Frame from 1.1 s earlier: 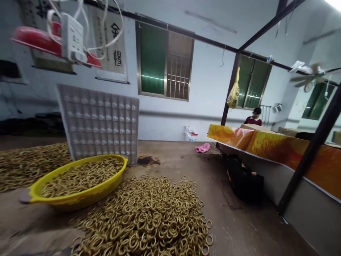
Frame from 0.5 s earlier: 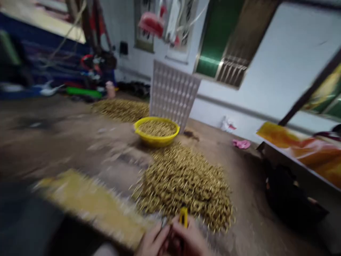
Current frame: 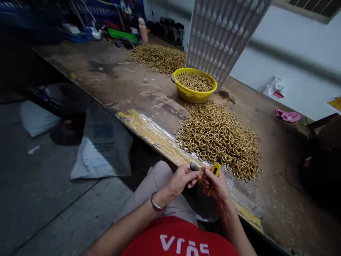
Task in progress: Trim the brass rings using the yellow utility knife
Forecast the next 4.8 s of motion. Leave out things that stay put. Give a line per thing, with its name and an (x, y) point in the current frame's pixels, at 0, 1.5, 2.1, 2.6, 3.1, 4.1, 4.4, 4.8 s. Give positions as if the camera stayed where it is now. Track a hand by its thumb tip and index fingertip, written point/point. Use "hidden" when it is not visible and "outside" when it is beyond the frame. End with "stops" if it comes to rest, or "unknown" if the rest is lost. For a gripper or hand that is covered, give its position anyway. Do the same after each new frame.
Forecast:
yellow utility knife: (215, 175) (206, 161) (195, 147) (189, 163) (194, 183) (202, 176) (205, 173) (203, 186)
brass ring: (204, 170) (188, 191) hidden hidden hidden hidden hidden hidden
brass ring: hidden hidden (189, 147) (174, 163) (186, 175) hidden hidden (188, 186)
left hand: (202, 172)/(198, 174) (184, 189)/(180, 194) (173, 164)/(176, 168) (169, 165)/(173, 169) (184, 177)/(182, 179) unknown
right hand: (206, 170)/(204, 172) (209, 167)/(205, 165) (191, 148)/(191, 153) (176, 162)/(177, 169) (198, 185)/(190, 180) unknown

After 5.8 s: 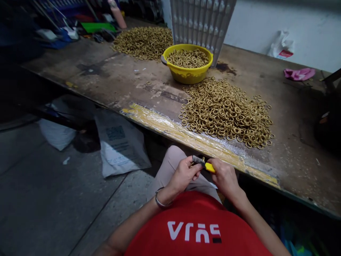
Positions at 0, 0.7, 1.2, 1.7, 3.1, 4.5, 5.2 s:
yellow utility knife: (209, 167) (209, 136) (222, 139) (216, 155) (213, 156) (203, 165) (217, 140)
handful of brass rings: hidden hidden (187, 163) hidden hidden hidden (187, 172)
brass ring: (204, 160) (196, 158) hidden hidden hidden hidden hidden
brass ring: hidden hidden (211, 141) (203, 156) (199, 163) (195, 160) hidden
left hand: (205, 164)/(200, 167) (197, 160)/(194, 159) (196, 151)/(194, 155) (204, 159)/(204, 162) (198, 170)/(195, 167) (195, 167)/(192, 169) (192, 159)/(194, 167)
right hand: (216, 170)/(208, 166) (216, 138)/(212, 137) (212, 137)/(213, 143) (206, 152)/(205, 155) (201, 159)/(201, 160) (207, 162)/(205, 163) (208, 143)/(211, 147)

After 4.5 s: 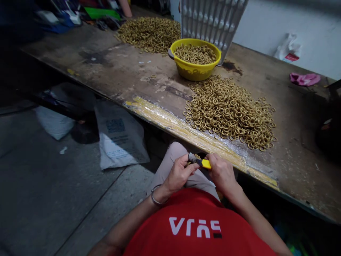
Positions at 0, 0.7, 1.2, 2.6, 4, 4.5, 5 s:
yellow utility knife: (206, 164) (221, 139) (211, 156) (220, 136) (212, 136) (218, 136) (224, 156)
brass ring: hidden (209, 143) (201, 159) hidden hidden hidden hidden
brass ring: hidden hidden hidden (210, 137) (214, 171) hidden hidden
brass ring: hidden hidden hidden hidden hidden (208, 138) (208, 158)
left hand: (199, 165)/(196, 167) (196, 156)/(197, 165) (200, 164)/(198, 167) (197, 154)/(195, 158) (213, 173)/(212, 173) (210, 158)/(207, 161) (209, 162)/(207, 163)
right hand: (209, 161)/(207, 161) (212, 141)/(214, 146) (202, 154)/(206, 159) (212, 136)/(214, 142) (218, 140)/(215, 138) (211, 137)/(213, 143) (213, 155)/(211, 162)

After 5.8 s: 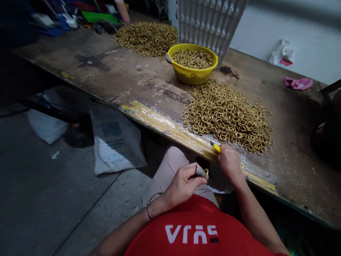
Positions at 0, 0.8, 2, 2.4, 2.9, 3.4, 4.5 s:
yellow utility knife: (216, 147) (221, 137) (212, 163) (228, 151) (221, 157) (219, 157) (211, 141)
brass ring: hidden (208, 141) (205, 156) (206, 162) hidden hidden hidden
brass ring: hidden hidden hidden hidden (204, 158) (204, 161) (203, 165)
left hand: (204, 175)/(201, 180) (198, 155)/(195, 159) (206, 161)/(202, 163) (204, 169)/(199, 169) (199, 161)/(201, 159) (206, 166)/(204, 164) (204, 171)/(199, 173)
right hand: (222, 154)/(219, 153) (209, 138)/(215, 145) (214, 165)/(212, 166) (218, 151)/(215, 153) (207, 159)/(205, 161) (206, 159)/(203, 158) (216, 146)/(212, 143)

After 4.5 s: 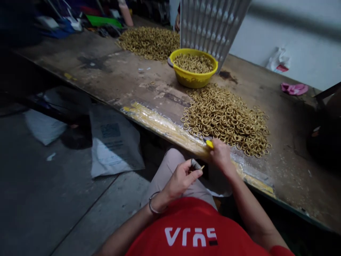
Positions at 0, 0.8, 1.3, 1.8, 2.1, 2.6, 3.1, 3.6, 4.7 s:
yellow utility knife: (209, 144) (213, 158) (212, 163) (206, 169) (211, 155) (213, 134) (217, 155) (212, 160) (209, 133)
handful of brass rings: hidden (184, 173) (190, 177) (188, 170) (188, 171) (188, 174) (189, 164) hidden (190, 174)
brass ring: hidden (202, 156) (199, 162) (200, 164) (202, 171) hidden hidden hidden hidden
brass ring: hidden hidden hidden hidden hidden hidden (206, 158) (201, 165) hidden
left hand: (202, 174)/(198, 176) (193, 161)/(193, 160) (201, 165)/(198, 167) (202, 167)/(196, 170) (203, 178)/(197, 180) (196, 163)/(195, 165) (199, 162)/(200, 161) (201, 168)/(198, 171) (198, 164)/(200, 166)
right hand: (214, 149)/(210, 146) (204, 154)/(205, 156) (201, 162)/(201, 168) (209, 170)/(204, 167) (218, 161)/(214, 160) (219, 138)/(217, 137) (205, 154)/(209, 154) (204, 162)/(206, 166) (215, 136)/(213, 136)

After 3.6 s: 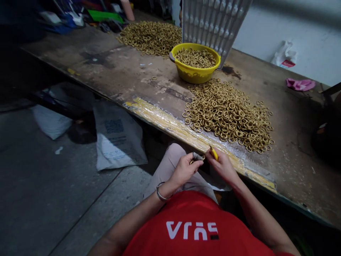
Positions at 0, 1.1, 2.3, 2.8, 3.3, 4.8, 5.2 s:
yellow utility knife: (214, 154) (212, 128) (219, 155) (211, 162) (228, 140) (213, 163) (229, 146)
brass ring: hidden hidden hidden hidden hidden (208, 156) (211, 163)
left hand: (203, 162)/(200, 164) (201, 157)/(202, 159) (208, 161)/(206, 161) (206, 159)/(201, 162) (206, 160)/(200, 162) (208, 159)/(204, 162) (212, 166)/(206, 170)
right hand: (206, 155)/(208, 160) (218, 130)/(215, 130) (208, 152)/(206, 153) (215, 161)/(209, 158) (229, 141)/(230, 140) (216, 165)/(210, 162) (232, 149)/(228, 147)

